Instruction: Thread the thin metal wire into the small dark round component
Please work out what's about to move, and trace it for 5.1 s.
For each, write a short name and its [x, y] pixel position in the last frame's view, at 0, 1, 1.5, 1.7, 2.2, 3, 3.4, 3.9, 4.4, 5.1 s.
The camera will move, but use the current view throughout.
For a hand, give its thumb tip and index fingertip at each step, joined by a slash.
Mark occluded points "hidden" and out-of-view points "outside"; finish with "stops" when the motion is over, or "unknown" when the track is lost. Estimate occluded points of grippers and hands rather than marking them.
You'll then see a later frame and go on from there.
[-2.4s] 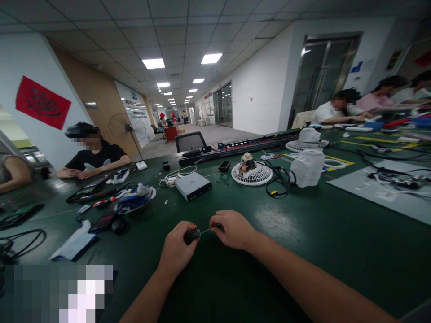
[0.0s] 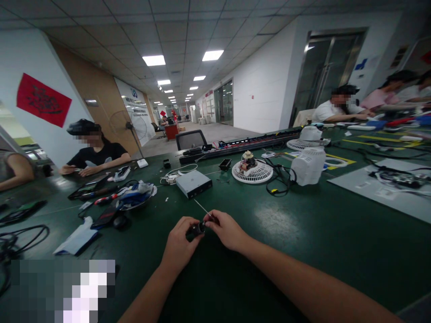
small thin-shaft screwdriver: [207, 213] [208, 221] [207, 220] [210, 215] [211, 219] [214, 220] [216, 217] [214, 224] [210, 221] [209, 219]
small dark round cap: [205, 224] [204, 234] [203, 233] [203, 227] [199, 229] [202, 230] [216, 230] [210, 229] [204, 228] [203, 231]
left hand: [200, 234]/[201, 226] [203, 239]/[206, 230] [204, 238]/[207, 227] [200, 234]/[202, 222] [195, 233]/[198, 227] [194, 234]/[200, 229] [194, 233]/[199, 227] [193, 228]/[193, 220] [202, 237]/[204, 224] [203, 238]/[204, 228]
right hand: [207, 223]/[204, 222] [205, 236]/[207, 229] [205, 230]/[206, 228] [213, 216]/[210, 218] [214, 219]/[210, 220] [216, 222]/[212, 223] [218, 217]/[218, 219] [212, 234]/[214, 232] [207, 227]/[203, 226] [204, 230]/[206, 228]

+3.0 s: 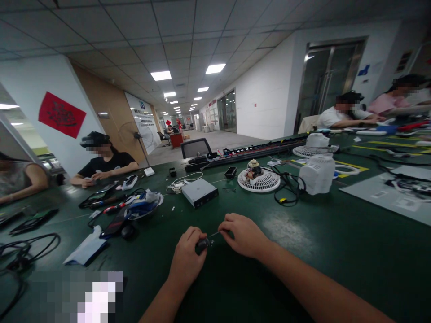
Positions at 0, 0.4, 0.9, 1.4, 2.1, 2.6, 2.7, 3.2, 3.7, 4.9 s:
small dark round cap: [209, 241] [223, 241] [218, 241] [212, 240] [210, 242] [203, 236] [203, 237] [205, 239] [207, 241] hidden
left hand: [202, 246]/[207, 240] [201, 245]/[207, 238] [200, 240]/[200, 231] [210, 249]/[211, 235] [210, 250]/[212, 239] [203, 242]/[202, 235] [203, 242]/[202, 235] [204, 245]/[204, 237] stops
right hand: [223, 233]/[220, 234] [226, 228]/[225, 230] [220, 247]/[222, 244] [214, 238]/[210, 238] [212, 241]/[213, 239] [223, 232]/[217, 232] [223, 233]/[215, 232] [223, 233]/[215, 232] [223, 238]/[217, 239] [221, 231]/[218, 231]

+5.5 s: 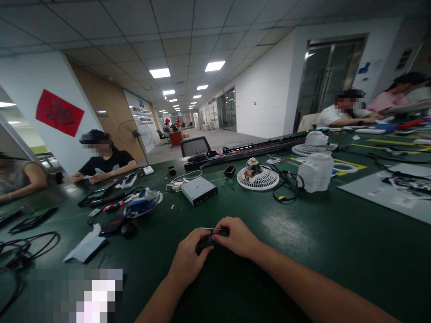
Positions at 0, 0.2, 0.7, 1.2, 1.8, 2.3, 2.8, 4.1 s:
left hand: [210, 248]/[214, 235] [210, 247]/[213, 234] [209, 247]/[213, 237] [209, 248]/[214, 238] [211, 246]/[213, 237] [211, 250]/[214, 245] [208, 249]/[214, 241] [201, 240]/[202, 235]
right hand: [215, 238]/[215, 236] [215, 237]/[213, 236] [214, 238]/[213, 240] [214, 238]/[212, 240] [212, 239]/[212, 238] [213, 243]/[214, 240] [213, 242]/[215, 239] [221, 231]/[214, 230]

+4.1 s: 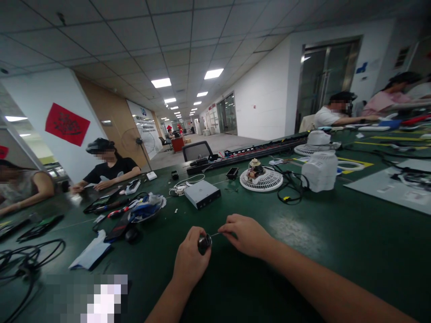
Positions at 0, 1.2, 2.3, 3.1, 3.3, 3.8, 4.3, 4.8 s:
black cylindrical housing: [204, 243] [205, 245] [204, 244] [207, 243] [209, 245] [207, 245] [208, 248] [211, 249]
small thin-shaft screwdriver: [222, 232] [223, 233] [226, 226] [227, 216] [225, 219] [226, 217] [225, 220] [223, 224]
small dark round cap: [209, 240] [210, 242] [219, 248] [218, 240] [217, 238] [215, 239] [215, 246] [218, 246]
left hand: [206, 244]/[206, 239] [207, 247]/[209, 239] [207, 248]/[209, 235] [202, 250]/[212, 233] [206, 249]/[215, 238] [209, 247]/[213, 236] [211, 249]/[215, 244] [215, 252]/[220, 242]
right hand: [226, 234]/[219, 233] [227, 235]/[222, 235] [227, 228]/[230, 234] [224, 236]/[228, 229] [220, 240]/[226, 230] [219, 240]/[229, 229] [218, 244]/[228, 233] [220, 245]/[229, 237]

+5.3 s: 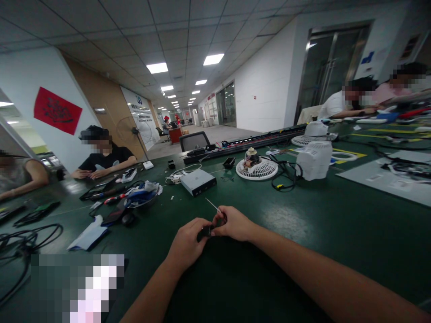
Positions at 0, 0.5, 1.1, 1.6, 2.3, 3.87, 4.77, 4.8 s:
black cylindrical housing: [204, 232] [204, 231] [201, 228] [198, 227] [196, 226] [194, 225] hidden hidden
small thin-shaft screwdriver: [218, 210] [215, 209] [218, 208] [216, 211] [217, 217] [221, 209] [217, 222] [217, 222]
small dark round cap: [210, 230] [209, 227] [208, 223] [205, 224] [201, 224] [220, 232] hidden hidden
left hand: [207, 236]/[213, 227] [208, 235]/[213, 221] [208, 232]/[209, 216] [205, 230]/[207, 218] [197, 229]/[201, 219] [197, 227]/[199, 216] unknown
right hand: [212, 235]/[217, 223] [214, 228]/[223, 221] [210, 225]/[222, 218] [214, 226]/[223, 221] [218, 218]/[212, 217] [222, 212]/[223, 214] [219, 224]/[218, 224] [219, 224]/[218, 224]

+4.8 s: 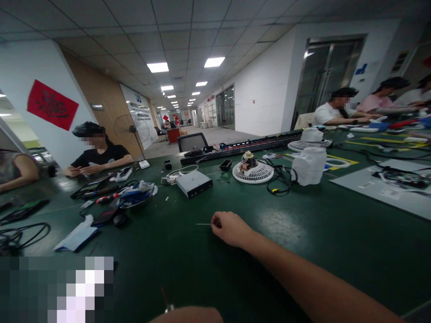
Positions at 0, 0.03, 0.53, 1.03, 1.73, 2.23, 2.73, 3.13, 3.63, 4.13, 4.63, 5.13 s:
black cylindrical housing: hidden hidden hidden hidden [190, 229] [195, 235] [197, 237] [189, 228] stops
small thin-shaft screwdriver: [211, 224] [211, 224] [212, 223] [213, 214] [205, 216] [206, 221] [209, 222] [208, 212] [209, 219] [209, 224] [209, 225] [217, 212]
small dark round cap: hidden hidden hidden hidden [203, 220] [202, 230] [205, 234] [197, 225] [196, 226] [195, 228] [197, 227] [212, 238]
right hand: [213, 227]/[212, 226] [214, 227]/[212, 226] [213, 226]/[212, 227] [212, 219]/[212, 217] [203, 221]/[203, 220] [202, 231]/[206, 226] [204, 237]/[206, 229] [209, 216]/[207, 214] [212, 220]/[207, 220] [211, 223]/[208, 223] [213, 226]/[208, 226] [218, 213]/[217, 216]

